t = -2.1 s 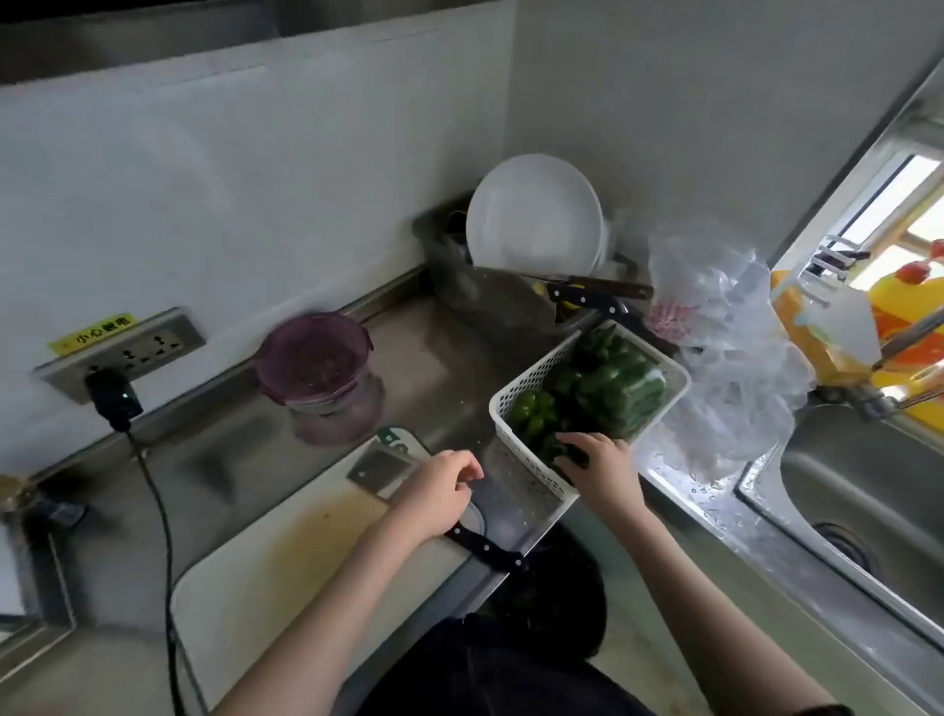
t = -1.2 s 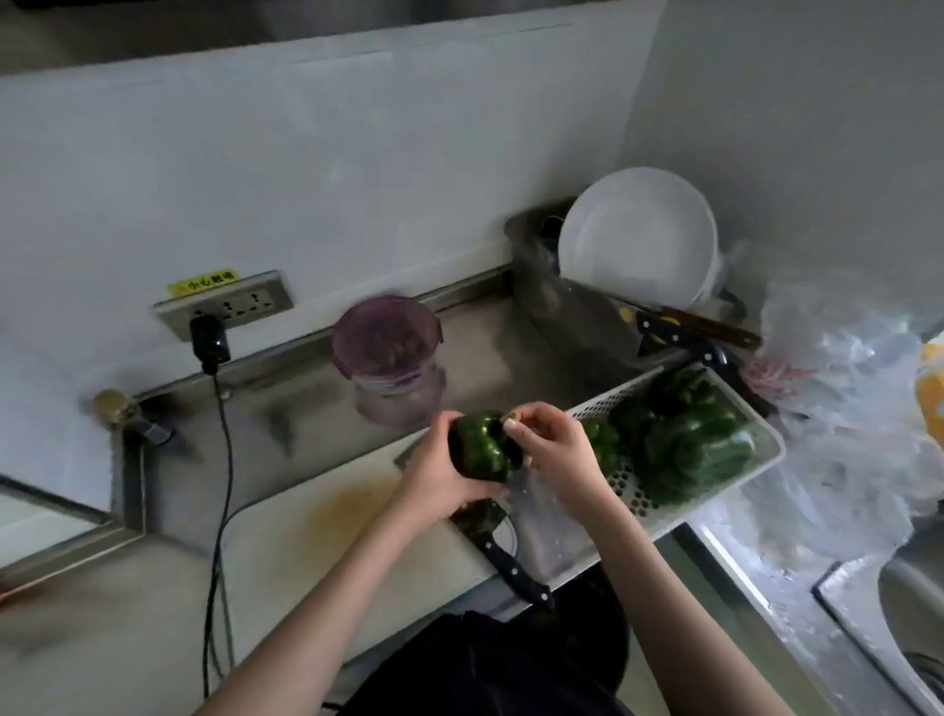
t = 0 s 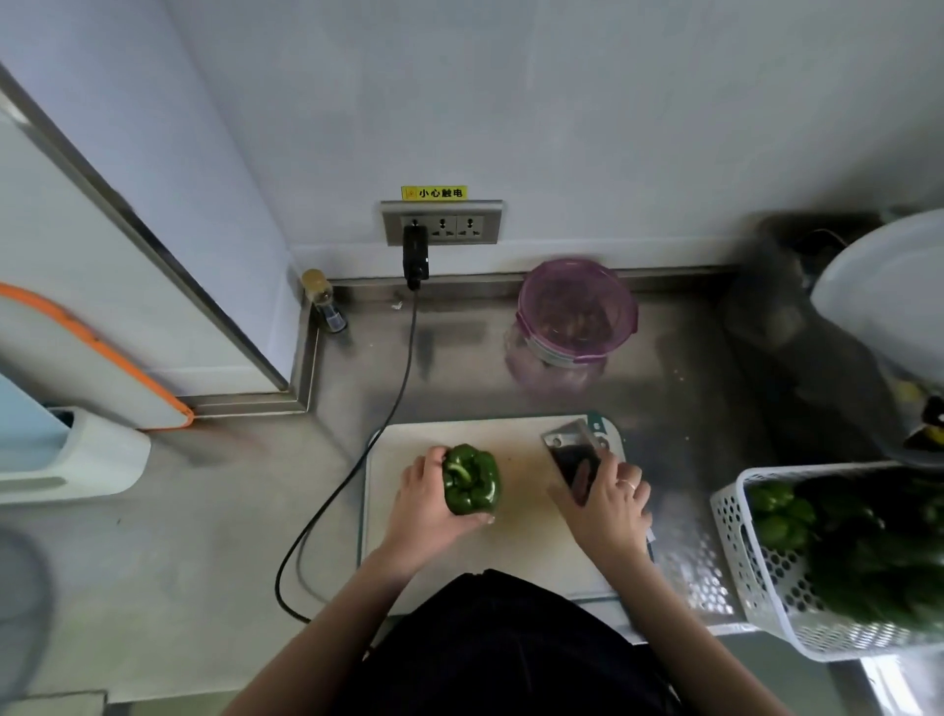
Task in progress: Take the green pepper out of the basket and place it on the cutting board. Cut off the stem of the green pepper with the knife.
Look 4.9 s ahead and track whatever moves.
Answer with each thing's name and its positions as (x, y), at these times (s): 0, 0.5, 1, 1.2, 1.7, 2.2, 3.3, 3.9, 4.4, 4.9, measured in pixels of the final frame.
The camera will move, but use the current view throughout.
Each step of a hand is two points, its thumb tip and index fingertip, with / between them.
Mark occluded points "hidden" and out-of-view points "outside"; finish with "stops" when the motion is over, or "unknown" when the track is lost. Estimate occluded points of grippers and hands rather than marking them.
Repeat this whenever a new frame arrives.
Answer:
green bell pepper: (470, 480) (502, 473) (499, 473) (490, 476) (478, 476) (475, 471) (469, 467) (479, 467) (477, 464) (474, 460)
cleaver with black handle: (593, 484) (601, 483) (611, 473) (620, 488) (570, 519) (552, 505) (541, 498) (573, 516) (575, 515) (578, 476)
left hand: (495, 521)/(451, 453) (530, 497)/(478, 451) (520, 510)/(487, 446) (509, 511)/(474, 446) (492, 512)/(466, 432) (485, 503)/(465, 432) (485, 499)/(460, 430) (488, 500)/(471, 450) (486, 493)/(475, 454) (494, 498)/(473, 434)
right hand: (549, 479)/(603, 455) (587, 509)/(616, 473) (636, 482)/(630, 477) (635, 458)/(645, 492) (567, 492)/(585, 502) (569, 503)/(564, 488) (567, 498)/(555, 472) (568, 478)/(564, 471) (568, 495)/(560, 480) (552, 450)/(563, 458)

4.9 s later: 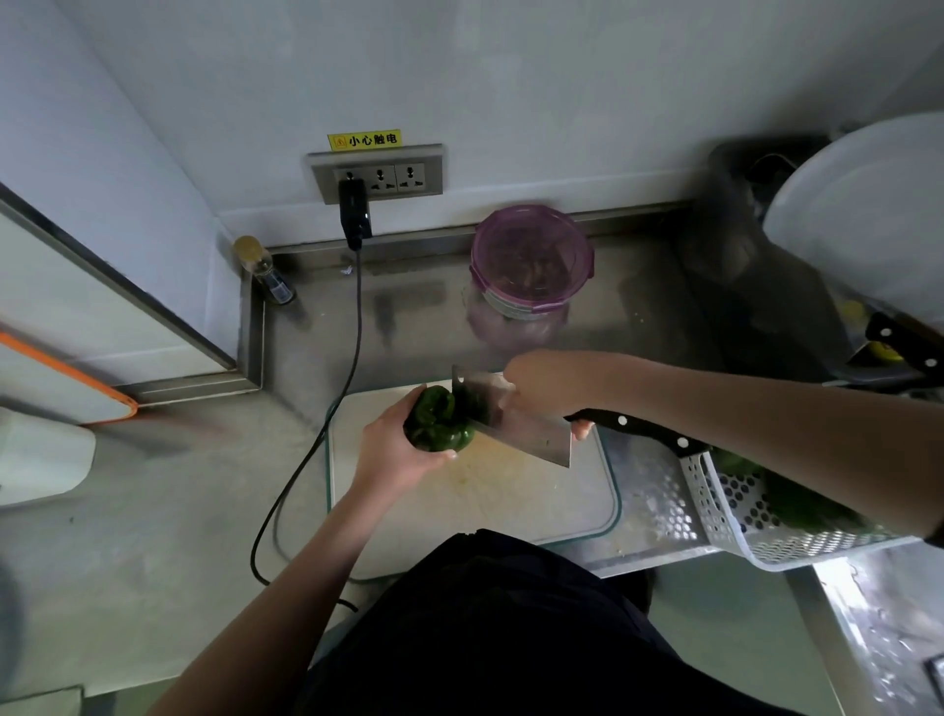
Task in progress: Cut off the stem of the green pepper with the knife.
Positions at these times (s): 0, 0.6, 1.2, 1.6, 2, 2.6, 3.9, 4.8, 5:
green bell pepper: (437, 421) (435, 424) (438, 429) (439, 428) (436, 429) (431, 432) (468, 447) stops
cleaver with black handle: (538, 425) (545, 414) (539, 430) (531, 434) (538, 446) (577, 413) (565, 468) stops
left hand: (460, 455)/(434, 395) (463, 458)/(428, 393) (463, 460)/(420, 395) (461, 460)/(422, 397) (464, 451)/(439, 418) (469, 469)/(399, 399) (491, 481)/(448, 416) (491, 479)/(447, 425) (491, 474)/(448, 425)
right hand: (510, 402)/(523, 409) (510, 394)/(534, 398) (512, 401)/(510, 397) (502, 401)/(506, 402) (489, 433)/(507, 430) (541, 380)/(552, 388) (541, 429)/(551, 432) (541, 435)/(550, 441) (543, 441)/(545, 442)

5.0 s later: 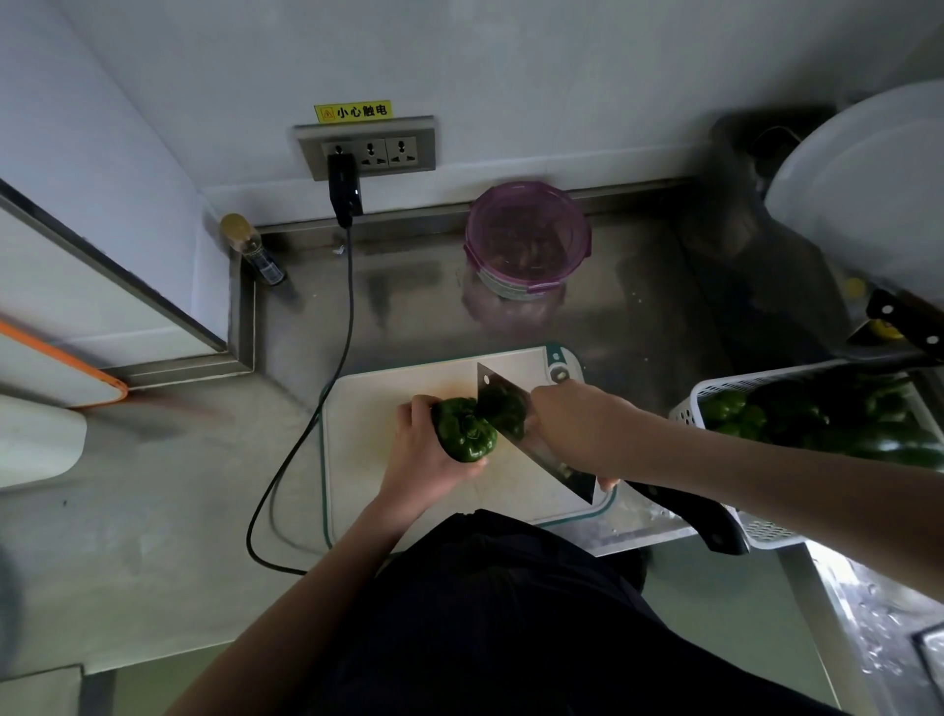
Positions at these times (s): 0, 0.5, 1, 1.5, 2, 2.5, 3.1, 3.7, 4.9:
green bell pepper: (465, 430) (464, 425) (460, 430) (459, 434) (455, 431) (468, 433) (467, 431) (460, 428) (474, 449)
cleaver with black handle: (558, 455) (564, 446) (554, 459) (558, 468) (548, 443) (571, 444) (566, 455) (556, 424) (554, 494)
left hand: (485, 455)/(442, 407) (488, 457)/(443, 403) (485, 467)/(442, 407) (482, 467)/(442, 412) (473, 480)/(437, 414) (486, 469)/(457, 404) (487, 465)/(460, 401) (479, 474)/(438, 416) (487, 488)/(456, 419)
right hand: (537, 422)/(539, 423) (534, 422)/(549, 422) (535, 428)/(538, 426) (534, 431)/(547, 440) (524, 417)/(525, 409) (542, 411)/(561, 421) (537, 419)/(558, 432) (541, 392)/(540, 378) (547, 462)/(551, 457)

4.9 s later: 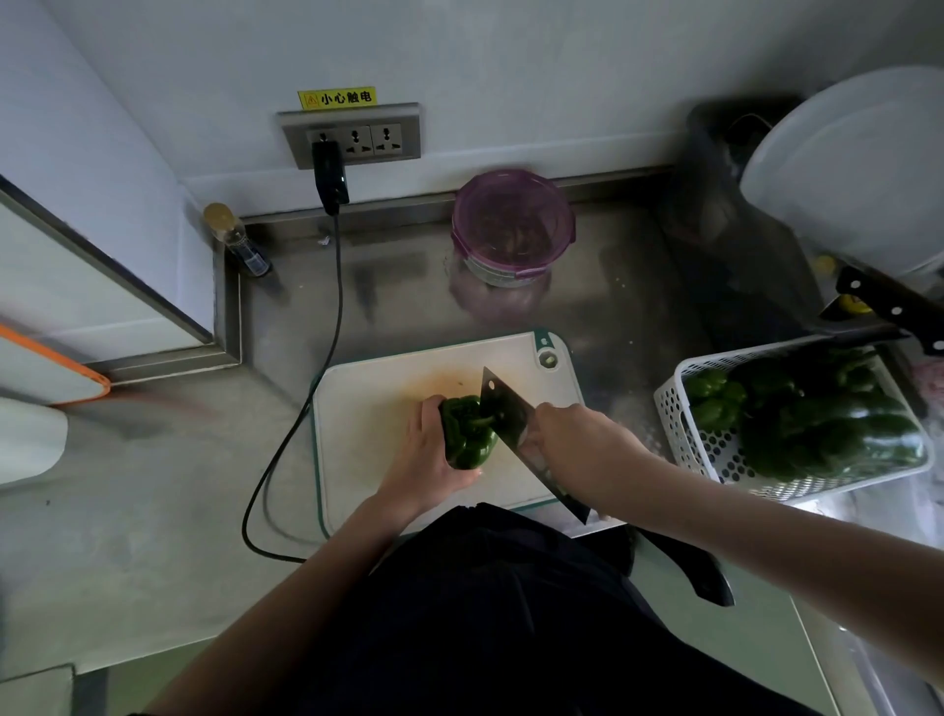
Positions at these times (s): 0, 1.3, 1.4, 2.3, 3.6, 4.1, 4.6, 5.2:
cleaver with black handle: (549, 469) (559, 474) (555, 472) (570, 462) (542, 455) (599, 451) (571, 465) (545, 463)
left hand: (481, 471)/(449, 404) (485, 464)/(458, 413) (482, 463)/(456, 412) (485, 466)/(454, 412) (478, 466)/(447, 408) (484, 494)/(449, 397) (475, 466)/(438, 411) (473, 461)/(438, 407)
right hand: (540, 439)/(545, 434) (546, 434)/(562, 449) (537, 436)/(552, 447) (537, 428)/(559, 444) (522, 420)/(527, 418) (574, 410)/(580, 420) (540, 417)/(563, 433) (524, 430)/(534, 428)

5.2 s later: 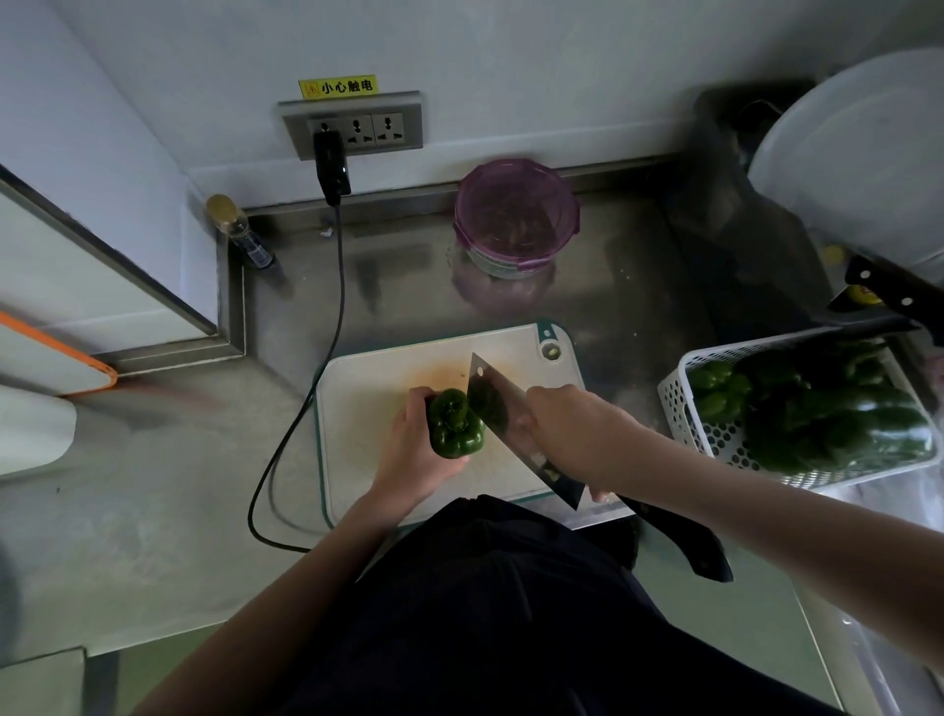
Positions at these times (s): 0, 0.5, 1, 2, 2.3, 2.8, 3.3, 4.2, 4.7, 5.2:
cleaver with black handle: (546, 455) (537, 444) (533, 443) (524, 445) (529, 453) (497, 443) (546, 441) (525, 450) (517, 449) (519, 462)
left hand: (475, 453)/(440, 399) (471, 451)/(433, 404) (471, 454)/(436, 404) (474, 448)/(431, 405) (473, 452)/(432, 407) (468, 450)/(425, 412) (477, 470)/(420, 395) (469, 448)/(432, 409) stops
right hand: (525, 422)/(535, 420) (502, 405)/(527, 420) (513, 409)/(525, 417) (508, 425)/(503, 429) (510, 422)/(510, 428) (500, 443)/(497, 441) (525, 411)/(540, 413) (524, 420)/(530, 420) (524, 432)/(521, 426) (516, 437)/(520, 443)

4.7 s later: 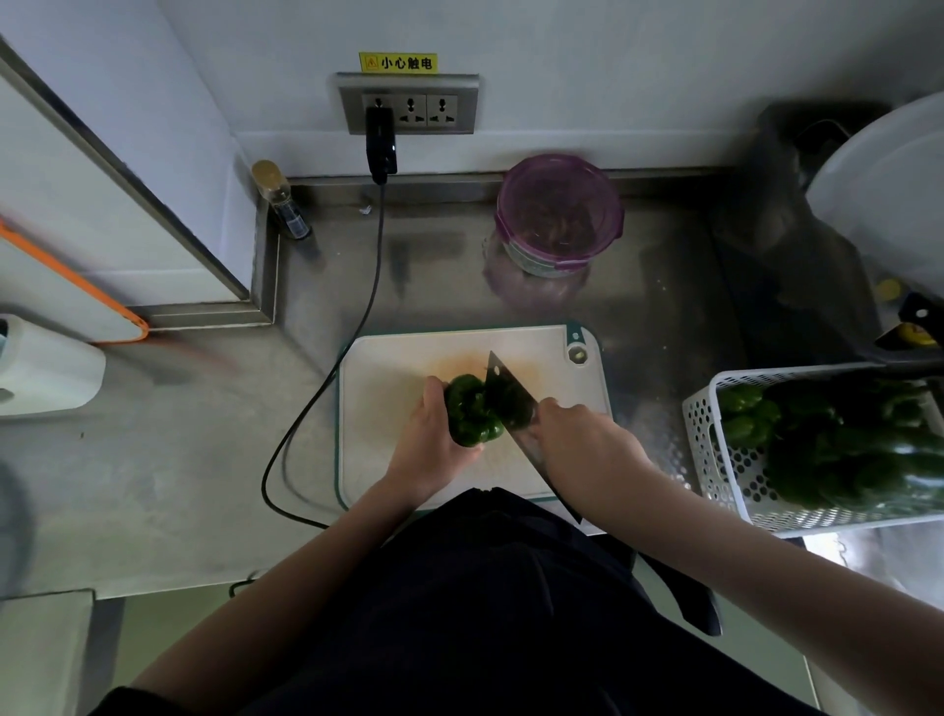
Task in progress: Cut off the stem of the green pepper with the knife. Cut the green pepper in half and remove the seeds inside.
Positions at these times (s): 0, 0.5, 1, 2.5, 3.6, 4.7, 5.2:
green bell pepper: (474, 410) (467, 412) (464, 411) (481, 430) (454, 404) (455, 401) (460, 400)
cleaver with black handle: (538, 450) (540, 463) (521, 449) (591, 475) (569, 424) (561, 401) (561, 401)
left hand: (483, 439)/(454, 400) (481, 441)/(448, 404) (476, 443)/(442, 405) (483, 473)/(478, 400) (469, 442)/(439, 374) (458, 439)/(451, 366) (461, 440)/(456, 362)
right hand: (548, 434)/(545, 427) (539, 438)/(543, 444) (556, 451)/(541, 434) (583, 431)/(603, 452) (575, 388)/(585, 416) (472, 397)/(473, 414) (480, 391)/(480, 409)

